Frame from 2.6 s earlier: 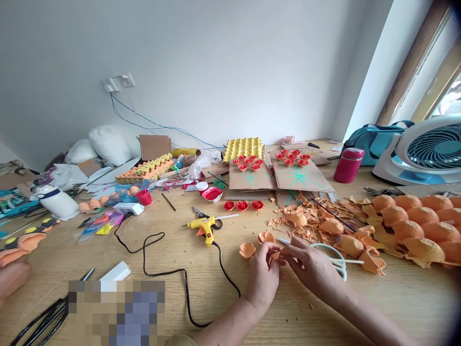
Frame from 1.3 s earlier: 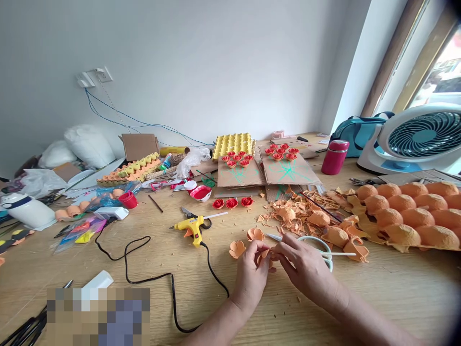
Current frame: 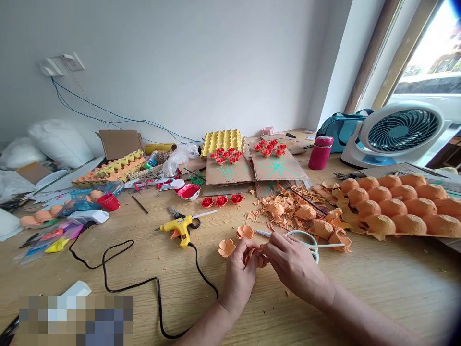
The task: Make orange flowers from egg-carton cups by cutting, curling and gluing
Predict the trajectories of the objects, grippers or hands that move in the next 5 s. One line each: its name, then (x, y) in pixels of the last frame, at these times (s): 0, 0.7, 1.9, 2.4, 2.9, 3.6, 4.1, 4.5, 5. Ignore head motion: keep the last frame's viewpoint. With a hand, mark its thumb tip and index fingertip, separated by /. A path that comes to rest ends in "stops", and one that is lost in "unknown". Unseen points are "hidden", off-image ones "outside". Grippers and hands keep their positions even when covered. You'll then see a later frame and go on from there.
orange egg-carton flower cup: (258, 255) (255, 254) (254, 254) (253, 253) (249, 249) (260, 255) (271, 268) (265, 261) (258, 266)
thin white stick: (313, 247) (305, 248) (301, 246) (300, 248) (328, 232) (336, 228) (332, 232) stops
left hand: (262, 247)/(261, 255) (260, 247)/(258, 252) (259, 247)/(256, 251) (258, 247)/(255, 250) (260, 250)/(253, 241) (268, 266)/(262, 246) (277, 282)/(275, 259) (270, 272)/(267, 257) (241, 249)/(242, 242)
right hand: (266, 248)/(267, 260) (266, 247)/(261, 253) (264, 248)/(261, 253) (264, 248)/(264, 256) (288, 223)/(286, 226) (295, 223)/(295, 229) (293, 225)/(295, 230) (284, 231)/(285, 235) (282, 232)/(283, 238)

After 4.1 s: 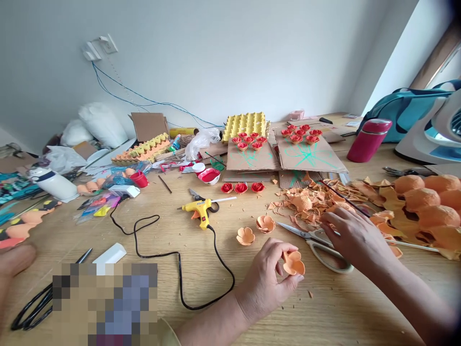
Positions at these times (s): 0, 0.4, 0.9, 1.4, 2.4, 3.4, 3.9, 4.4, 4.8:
orange egg-carton flower cup: (292, 263) (286, 255) (278, 259) (278, 259) hidden (277, 258) (281, 256) (290, 262) (292, 263)
yellow hot glue gun: (200, 209) (200, 209) (200, 209) (200, 208) (299, 233) (318, 240) stops
left hand: (299, 279)/(299, 256) (291, 268)/(289, 251) (260, 239)/(262, 232) (206, 219)/(199, 215) (296, 275)/(294, 273) (281, 274)/(287, 245) (275, 265)/(288, 246) (289, 273)/(286, 245) (289, 263)/(283, 255)
right hand: (322, 222)/(323, 227) (311, 227)/(311, 232) (309, 227)/(308, 234) (307, 230)/(305, 235) unknown

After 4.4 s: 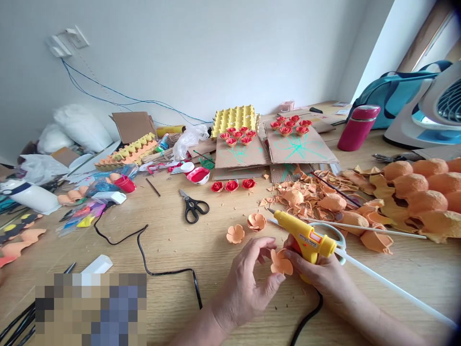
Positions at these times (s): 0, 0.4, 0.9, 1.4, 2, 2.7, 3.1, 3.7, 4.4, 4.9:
orange egg-carton flower cup: (281, 262) (283, 264) (285, 267) (288, 271) (274, 254) (273, 265) (271, 268) (271, 274) stops
yellow hot glue gun: (306, 238) (309, 239) (309, 239) (306, 239) (311, 242) (288, 256) (287, 259) (284, 265) stops
left hand: (281, 273)/(277, 245) (280, 264)/(274, 255) (282, 271)/(276, 261) (284, 275)/(279, 266) (277, 260)/(267, 253) (269, 272)/(268, 269) (269, 276)/(271, 274) (265, 284)/(270, 282) (263, 282)/(270, 279) (264, 279)/(269, 280)
right hand: (282, 248)/(288, 249) (282, 247)/(289, 248) (284, 249)/(288, 250) (283, 250)/(289, 252) (287, 253)/(287, 249) (281, 264)/(283, 268) (279, 269)/(282, 273) (277, 275)/(281, 280) (275, 277)/(281, 282) (277, 279)/(281, 283)

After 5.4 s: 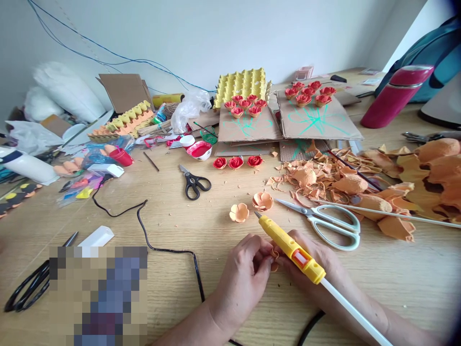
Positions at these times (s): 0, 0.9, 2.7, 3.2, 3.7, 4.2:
orange egg-carton flower cup: (274, 257) (276, 257) (267, 246) (265, 250) (266, 248) (253, 240)
yellow hot glue gun: (292, 249) (295, 246) (323, 266) (320, 268) (323, 258) (322, 259)
left hand: (266, 259)/(273, 262) (275, 264)/(274, 262) (264, 254)/(271, 247) (268, 252)/(271, 248) (266, 255)/(273, 249) (254, 243)/(256, 242)
right hand: (283, 259)/(285, 264) (278, 258)/(288, 263) (301, 264)/(300, 274) (298, 269)/(302, 278) (297, 267)/(301, 282) (299, 271)/(298, 278)

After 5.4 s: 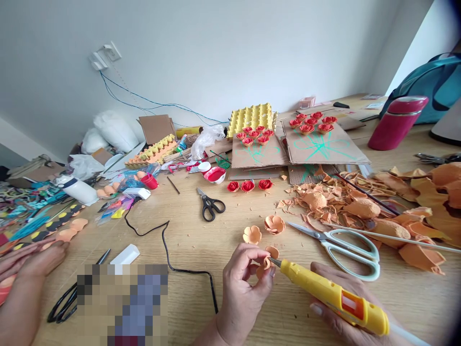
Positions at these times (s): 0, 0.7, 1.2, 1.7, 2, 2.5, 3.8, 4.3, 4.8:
orange egg-carton flower cup: (267, 261) (267, 262) (266, 260) (276, 264) (279, 265) (296, 282) (293, 279) stops
yellow hot glue gun: (331, 297) (329, 303) (344, 283) (351, 280) (357, 253) (333, 249) (323, 254) stops
left hand: (268, 264)/(270, 261) (268, 263)/(270, 262) (268, 263)/(269, 262) (275, 270)/(277, 267) (280, 273)/(279, 273) (297, 291)/(297, 292) (295, 287)/(298, 288) (293, 288)/(300, 290) (298, 289)/(300, 285)
right hand: (307, 299)/(320, 315) (315, 298)/(323, 315) (317, 292)/(321, 300) (355, 305)/(346, 329) (343, 253)/(335, 261) (308, 267)/(313, 258) (299, 281)/(306, 270) stops

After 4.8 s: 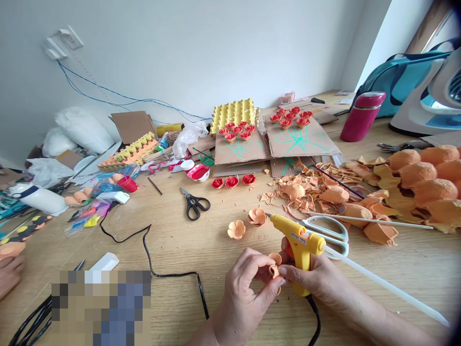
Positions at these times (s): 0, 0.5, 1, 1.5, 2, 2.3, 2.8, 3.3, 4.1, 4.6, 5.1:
yellow hot glue gun: (300, 240) (299, 241) (299, 241) (302, 240) (300, 241) (299, 242) (300, 242) (302, 239) (295, 244) (294, 249) (304, 238)
left hand: (279, 276)/(279, 272) (277, 277)/(280, 273) (278, 277)/(277, 272) (275, 278)/(278, 275) (274, 277)/(277, 276) (273, 278)/(277, 278) (272, 277)/(278, 273) (266, 273)/(275, 274) stops

